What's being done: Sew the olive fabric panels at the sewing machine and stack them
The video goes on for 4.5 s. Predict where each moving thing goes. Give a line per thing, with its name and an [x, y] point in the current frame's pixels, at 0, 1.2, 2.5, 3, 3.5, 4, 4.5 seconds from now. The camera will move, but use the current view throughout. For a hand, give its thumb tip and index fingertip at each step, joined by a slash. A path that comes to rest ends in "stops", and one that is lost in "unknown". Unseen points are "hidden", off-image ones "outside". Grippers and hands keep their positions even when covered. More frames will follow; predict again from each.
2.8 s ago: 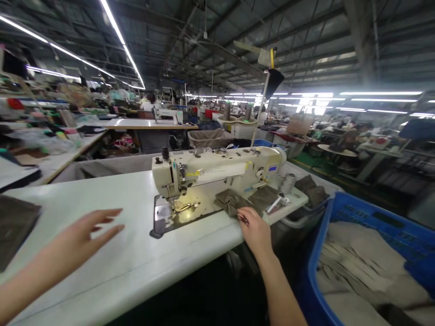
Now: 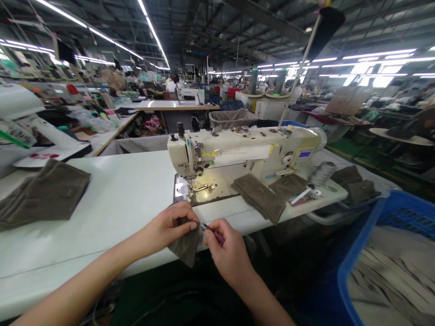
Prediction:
olive fabric panel with label: [186, 241] [184, 239] [176, 224] [179, 223] [179, 222] [179, 221] [179, 218]
small thread snips: [214, 233] [207, 224] [200, 245] [200, 248] [196, 246] stops
left hand: [198, 223]/[200, 228] [191, 221]/[192, 228] [185, 193]/[184, 194] [186, 189]/[184, 192] [185, 188]/[183, 191] [186, 188]/[183, 191] [184, 191]/[185, 189]
right hand: [208, 231]/[208, 236] [201, 223]/[203, 230] [199, 245]/[189, 241] [202, 244]/[194, 244] [198, 246]/[193, 244] [198, 247]/[194, 245] [200, 244]/[193, 242]

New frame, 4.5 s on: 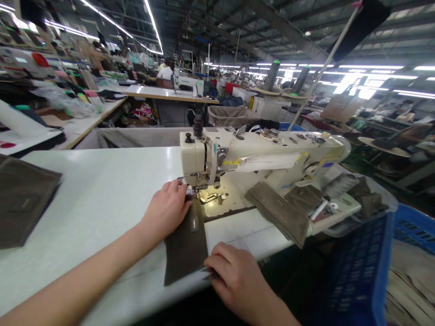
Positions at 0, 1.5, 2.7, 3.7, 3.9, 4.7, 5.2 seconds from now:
olive fabric panel with label: [186, 237] [184, 205] [178, 180] [175, 177] [167, 183] [136, 196] [136, 196]
olive fabric panel with label: [277, 212] [277, 212] [277, 212] [264, 198] [264, 201] [201, 238] [203, 264]
small thread snips: [211, 273] [210, 245] [204, 216] [273, 205] [273, 210] [205, 286] [241, 247]
left hand: [190, 202]/[191, 197] [193, 249]/[203, 236] [190, 208]/[198, 202] [190, 203]/[197, 197] [178, 211]/[187, 200] [196, 239]/[204, 226] [157, 214]/[193, 224]
right hand: [214, 273]/[205, 272] [210, 244]/[201, 236] [205, 214]/[199, 208] [266, 201]/[267, 200] [267, 203]/[264, 207] [199, 269]/[197, 253] [219, 250]/[215, 253]

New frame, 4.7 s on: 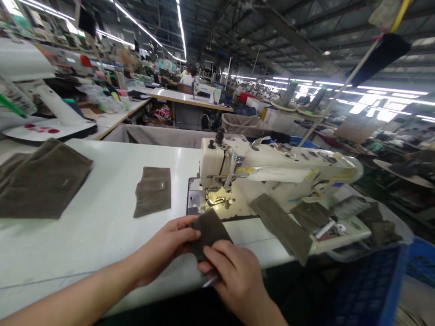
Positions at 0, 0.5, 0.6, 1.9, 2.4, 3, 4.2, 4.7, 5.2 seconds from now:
olive fabric panel with label: [211, 235] [214, 260] [214, 267] [202, 239] [197, 240] [197, 237] [200, 225] [199, 214] [199, 201]
small thread snips: [212, 280] [248, 250] [242, 251] [234, 265] [221, 287] [216, 286] [219, 289] [216, 265] [214, 241]
left hand: [208, 235]/[214, 225] [183, 206]/[207, 220] [191, 202]/[206, 217] [203, 198]/[196, 202] [204, 198]/[199, 201] [204, 196]/[198, 200] [199, 273]/[213, 268] [201, 261]/[211, 252] [202, 240]/[209, 235]
right hand: [208, 263]/[207, 249] [227, 249]/[223, 252] [226, 249]/[224, 253] [223, 258]/[222, 256] [226, 275]/[211, 272] [215, 274]/[214, 274] [222, 283]/[212, 267] [218, 264]/[211, 254] [215, 241]/[209, 233]

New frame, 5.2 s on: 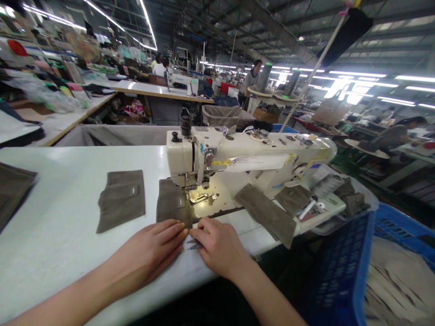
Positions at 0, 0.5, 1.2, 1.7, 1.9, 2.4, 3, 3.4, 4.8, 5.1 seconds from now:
olive fabric panel with label: [173, 205] [170, 193] [167, 181] [166, 179] [167, 179] [157, 187] [122, 199] stops
olive fabric panel with label: [265, 213] [265, 213] [265, 213] [265, 213] [265, 213] [265, 213] [256, 209] [226, 227] [252, 208] [253, 232]
olive fabric panel: hidden hidden hidden hidden hidden hidden hidden [234, 228] [254, 210] [245, 214]
olive fabric panel: hidden hidden hidden hidden hidden hidden hidden [241, 227] [252, 205] [265, 202]
small thread snips: [196, 244] [191, 225] [193, 217] [194, 227] [195, 227] [243, 223] [280, 225] [213, 268] [276, 201] [268, 216]
left hand: [180, 246]/[190, 238] [180, 227]/[189, 221] [179, 206]/[187, 204] [178, 205]/[188, 200] [178, 205]/[187, 201] [157, 219]/[170, 206] [166, 266]/[182, 254] [203, 217]/[201, 216] [222, 199]/[221, 200] [222, 200]/[226, 211]
right hand: [198, 242]/[191, 236] [196, 224]/[189, 220] [195, 215]/[190, 211] [197, 227]/[190, 218] [198, 227]/[190, 217] [239, 217]/[232, 210] [266, 220]/[266, 216] [213, 257]/[210, 246] [268, 193]/[261, 193] [286, 225]/[276, 229]

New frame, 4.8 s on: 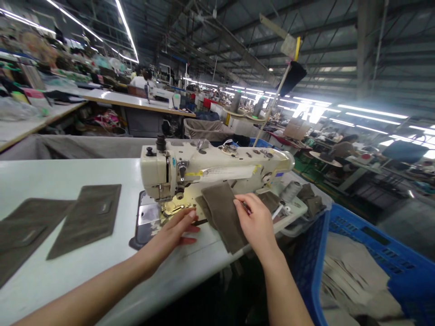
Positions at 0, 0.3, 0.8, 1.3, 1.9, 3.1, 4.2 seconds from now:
olive fabric panel with label: [224, 216] [218, 234] [174, 251] [152, 251] [145, 265] stops
olive fabric panel: [226, 217] [219, 221] stops
olive fabric panel: [228, 214] [240, 210] stops
small thread snips: [245, 207] [238, 222] [225, 249] [218, 249] [184, 291] [169, 312] [175, 297]
left hand: [197, 209]/[197, 211] [196, 210]/[201, 220] [166, 230]/[164, 227] [138, 224]/[137, 224] [158, 214]/[148, 219] [157, 210]/[152, 218] [153, 234]/[156, 234]
right hand: [238, 200]/[232, 201] [244, 224]/[239, 230] [207, 247]/[203, 241] [195, 251]/[200, 246] [171, 293]/[168, 286] [169, 293]/[171, 299] [174, 294]/[167, 291]

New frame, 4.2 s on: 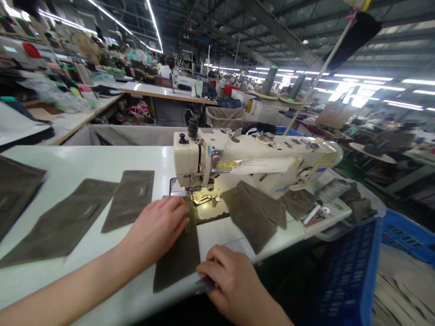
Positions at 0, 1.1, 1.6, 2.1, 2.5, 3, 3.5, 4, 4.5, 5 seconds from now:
olive fabric panel with label: [178, 246] [177, 210] [176, 197] [173, 187] [171, 181] [171, 178] [170, 178] [170, 178] [130, 192] [133, 194]
small thread snips: [206, 283] [203, 255] [199, 237] [195, 221] [195, 218] [196, 228] [197, 228] [197, 227] [264, 226] [270, 231]
left hand: [184, 220]/[185, 220] [183, 255]/[197, 247] [183, 236]/[195, 230] [185, 220]/[192, 218] [183, 210]/[190, 208] [182, 207]/[192, 202] [183, 206]/[191, 201] [181, 207]/[190, 197] [130, 232]/[149, 216] [190, 271]/[202, 235]
right hand: [204, 281]/[198, 276] [205, 251]/[196, 245] [201, 233]/[193, 228] [199, 220]/[192, 214] [197, 215]/[191, 208] [198, 226]/[193, 215] [198, 226]/[192, 215] [201, 226]/[193, 217] [256, 219]/[257, 215] [257, 228]/[258, 230]

